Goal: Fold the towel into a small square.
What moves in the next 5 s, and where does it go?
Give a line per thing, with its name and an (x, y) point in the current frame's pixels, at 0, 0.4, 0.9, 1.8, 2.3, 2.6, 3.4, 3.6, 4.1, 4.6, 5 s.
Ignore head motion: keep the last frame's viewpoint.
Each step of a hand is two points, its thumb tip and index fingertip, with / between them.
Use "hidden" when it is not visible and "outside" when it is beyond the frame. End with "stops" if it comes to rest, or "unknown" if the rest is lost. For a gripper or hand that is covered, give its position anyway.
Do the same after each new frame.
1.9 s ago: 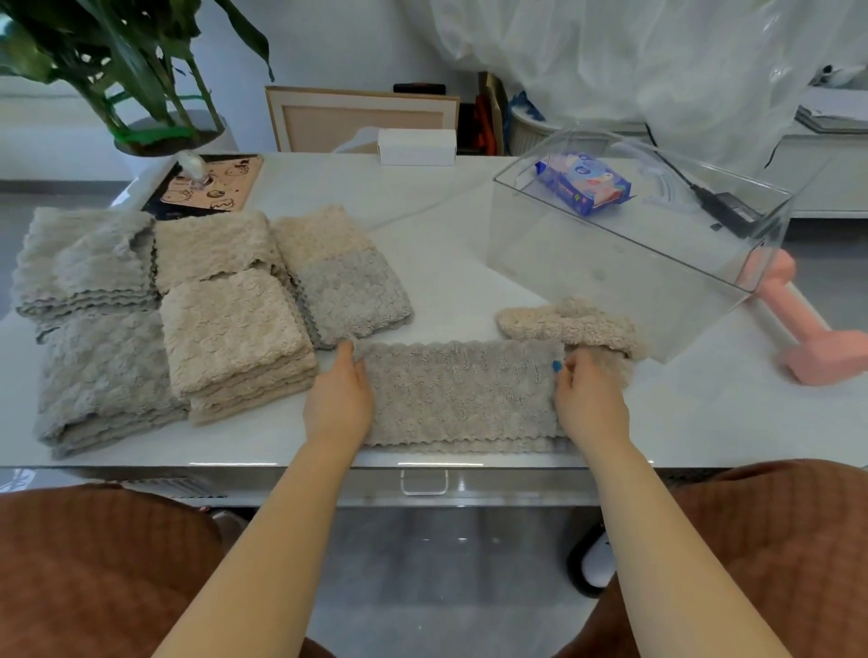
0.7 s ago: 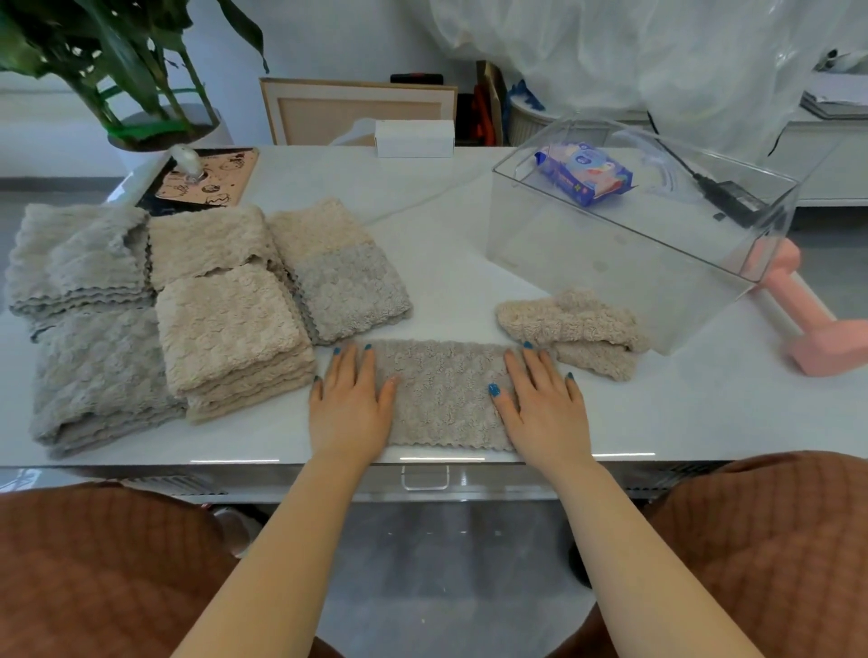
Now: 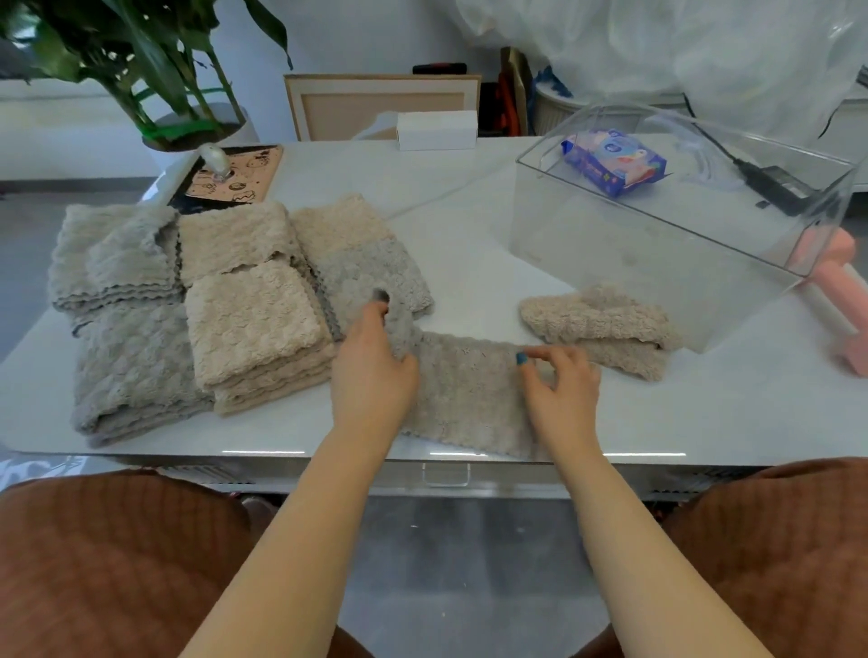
small gray towel: (454, 387) (486, 383) (482, 389) (384, 250) (370, 279) (380, 271) (368, 282) stops
small beige towel: (599, 330) (599, 330) (599, 330) (599, 330) (599, 330) (599, 330) (506, 332) (481, 338) (466, 288) (480, 376) (483, 370)
left hand: (405, 345)/(384, 295) (460, 349)/(451, 318) (445, 371)/(428, 385) (349, 242)/(308, 222) (339, 294)/(340, 258) (358, 315)/(358, 283) (489, 340)/(482, 302) (467, 321)/(472, 307) (374, 308)/(386, 286) (373, 361)/(397, 360) (415, 364)/(396, 322)
right hand: (522, 357)/(520, 356) (510, 365)/(514, 382) (514, 389)/(535, 406) (426, 249)/(442, 232) (412, 274)/(402, 256) (490, 306)/(480, 283) (524, 326)/(517, 316) (504, 364)/(509, 355) (602, 321)/(569, 288) (636, 332)/(624, 354) (558, 358)/(577, 360)

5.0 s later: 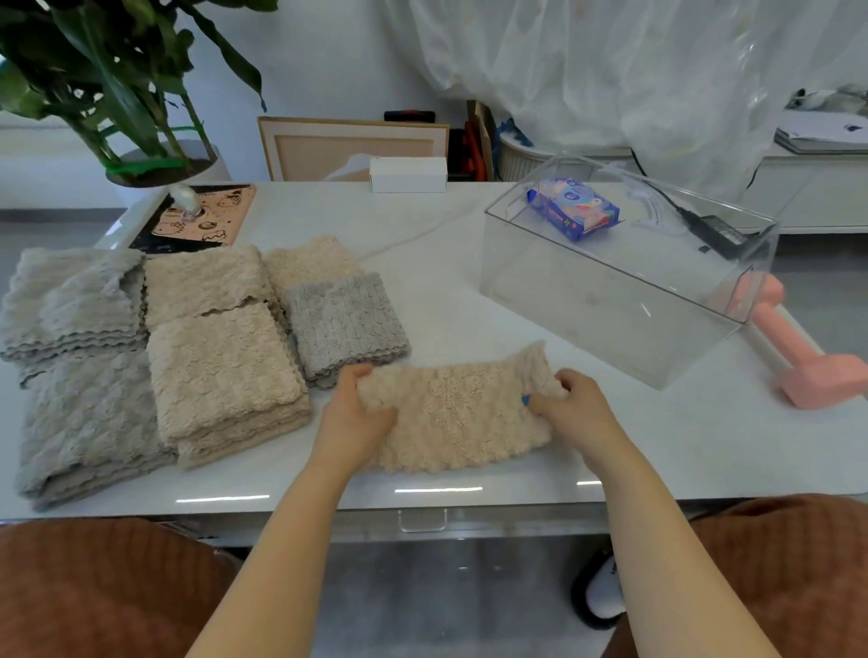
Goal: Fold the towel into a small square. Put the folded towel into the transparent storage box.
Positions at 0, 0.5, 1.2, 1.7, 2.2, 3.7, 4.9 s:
small beige towel: (458, 412) (473, 420) (449, 424) (437, 433) (430, 428) (308, 266) (305, 262)
transparent storage box: (624, 267) (624, 267) (624, 267) (624, 267) (624, 267) (624, 267) (595, 270)
left hand: (391, 408)/(371, 366) (409, 436)/(378, 367) (374, 404)/(379, 426) (400, 409)/(386, 425) (394, 403)/(375, 414) (288, 294)/(287, 279) (509, 218)/(479, 205)
right hand: (530, 399)/(548, 401) (574, 416)/(580, 413) (423, 469)/(401, 440) (491, 398)/(476, 383) (467, 423)/(464, 383) (338, 287)/(325, 266) (732, 326)/(724, 307)

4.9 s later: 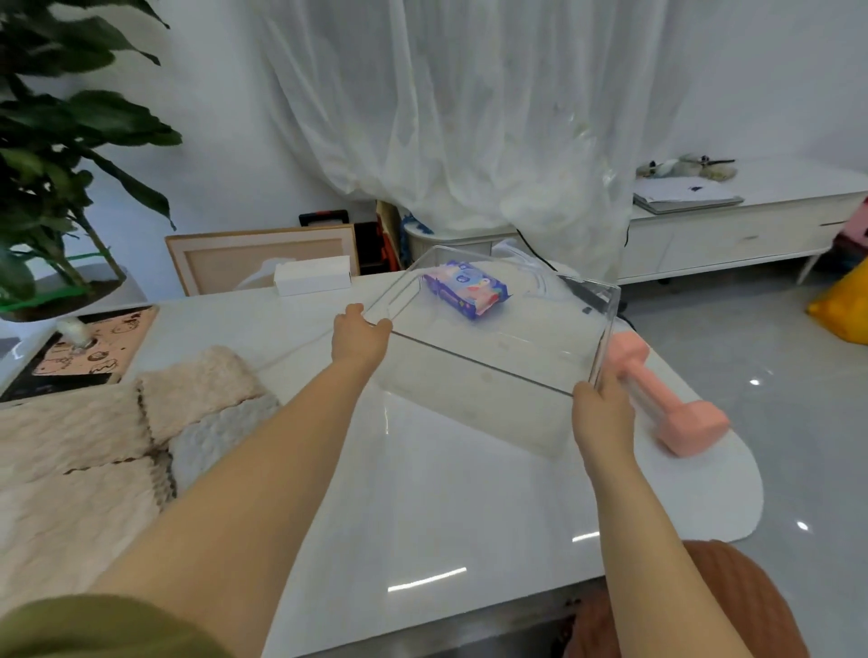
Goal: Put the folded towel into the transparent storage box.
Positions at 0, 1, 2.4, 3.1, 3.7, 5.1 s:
transparent storage box: (488, 346) (429, 409) (438, 399) stops
beige textured towel: (71, 529) (71, 529) (84, 528) (90, 517) (248, 430) (371, 393)
left hand: (383, 319)/(358, 308) (287, 448)/(297, 441) (43, 554)/(9, 559) outside/(18, 447) (175, 434)/(172, 413) (341, 412)/(345, 404)
right hand: (586, 397)/(579, 379) (553, 407)/(543, 389) (134, 576)/(121, 567) (110, 472)/(112, 444) (304, 420)/(265, 408) (400, 396)/(388, 402)

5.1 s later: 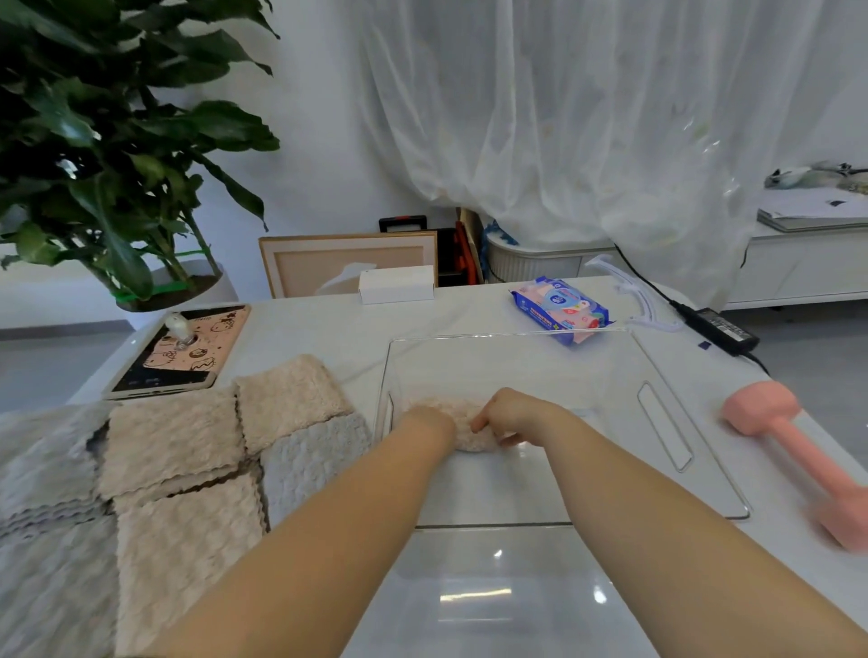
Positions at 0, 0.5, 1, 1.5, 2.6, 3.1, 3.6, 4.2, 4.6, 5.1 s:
beige textured towel: (187, 549) (187, 549) (187, 549) (213, 548) (195, 509) (299, 462) (479, 428) (464, 477) (468, 465) (469, 461)
left hand: (429, 440)/(431, 430) (435, 432)/(434, 424) (356, 401)/(367, 365) (161, 552)/(123, 531) (114, 487)/(133, 479) (247, 490)/(235, 416) (404, 422)/(448, 417) (447, 473)/(437, 452) (431, 430)/(431, 381) (425, 436)/(426, 404)
right hand: (493, 430)/(478, 434) (493, 428)/(477, 433) (451, 387)/(432, 380) (253, 477)/(241, 472) (211, 490)/(228, 452) (357, 470)/(342, 409) (534, 400)/(522, 397) (493, 476)/(503, 415) (491, 469)/(504, 408) (491, 465)/(499, 421)

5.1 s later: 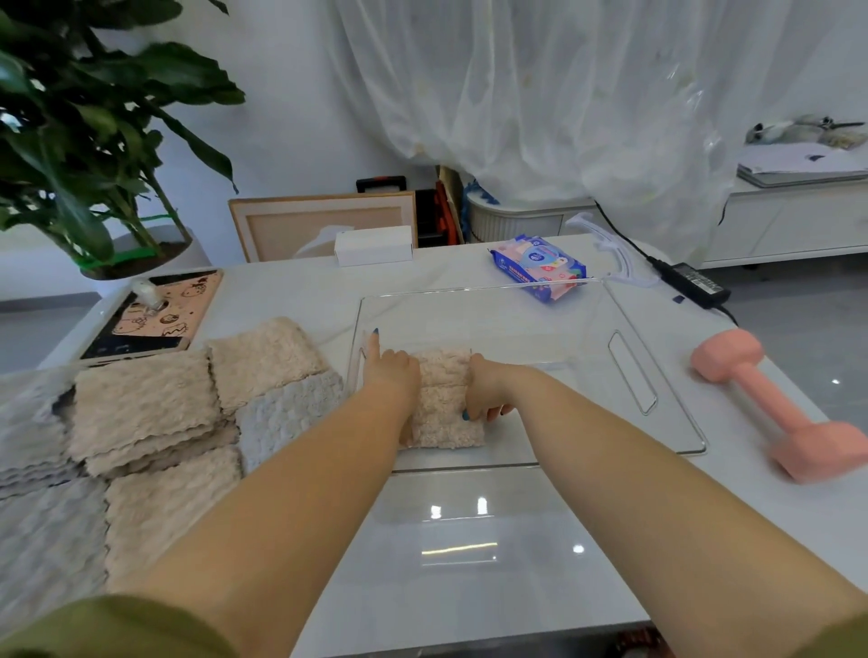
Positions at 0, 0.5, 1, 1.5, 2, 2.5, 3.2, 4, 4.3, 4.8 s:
beige textured towel: (168, 502) (168, 502) (188, 522) (153, 523) (176, 454) (215, 425) (435, 371) (445, 454) (447, 472) (441, 475)
left hand: (402, 393)/(402, 363) (395, 361)/(387, 333) (199, 508)/(183, 476) (168, 539)/(187, 499) (176, 467)/(189, 459) (229, 350)/(220, 328) (390, 359)/(406, 333) (405, 448)/(409, 431) (398, 451)/(405, 443) (398, 414)/(402, 398)
right hand: (467, 417)/(475, 376) (478, 399)/(486, 383) (210, 408)/(192, 414) (193, 531)/(194, 518) (210, 490)/(214, 441) (285, 396)/(336, 332) (493, 365)/(468, 346) (490, 458)/(492, 455) (490, 478)/(497, 482) (483, 473)/(502, 471)

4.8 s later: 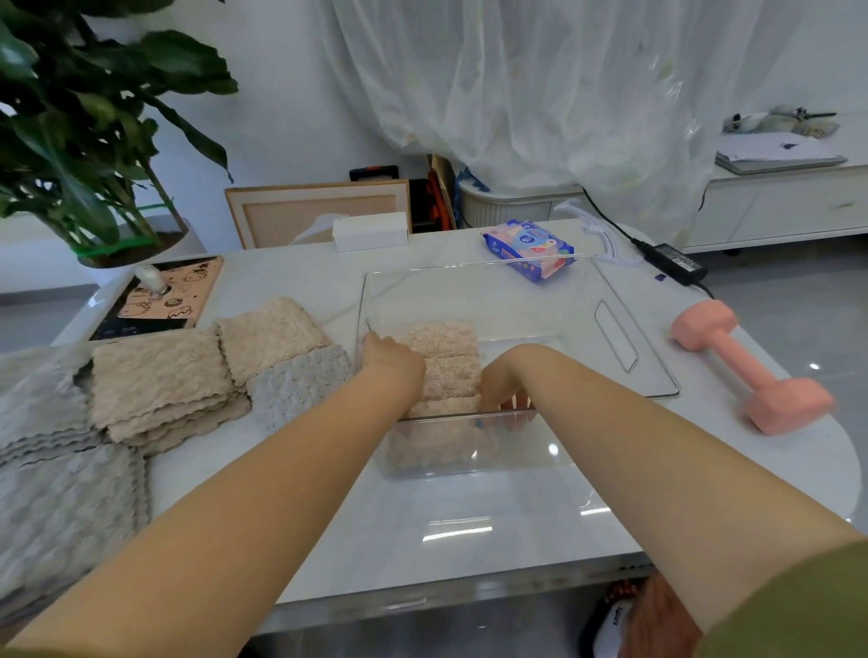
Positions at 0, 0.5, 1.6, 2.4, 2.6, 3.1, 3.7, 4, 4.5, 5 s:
small gray towel: (298, 384) (298, 384) (315, 400) (288, 404) (270, 414) (302, 413) (429, 318) (499, 270) (503, 293) (518, 365)
small gray towel: hidden hidden (299, 462) (263, 483) (219, 524) (265, 469) (317, 409) stops
left hand: (403, 380)/(405, 366) (370, 332)/(380, 320) (270, 429)/(270, 418) (219, 421)/(229, 393) (231, 448)/(224, 416) (215, 457)/(260, 427) (375, 315)/(385, 292) (506, 290)/(479, 259) (475, 293)/(492, 279) (506, 347)/(498, 343)
right hand: (482, 431)/(499, 431) (459, 341)/(470, 344) (285, 406)/(324, 378) (231, 457)/(266, 389) (212, 469)/(255, 360) (281, 413)/(281, 382) (460, 342)/(442, 292) (536, 282)/(513, 264) (541, 274)/(529, 270) (541, 340)/(538, 349)

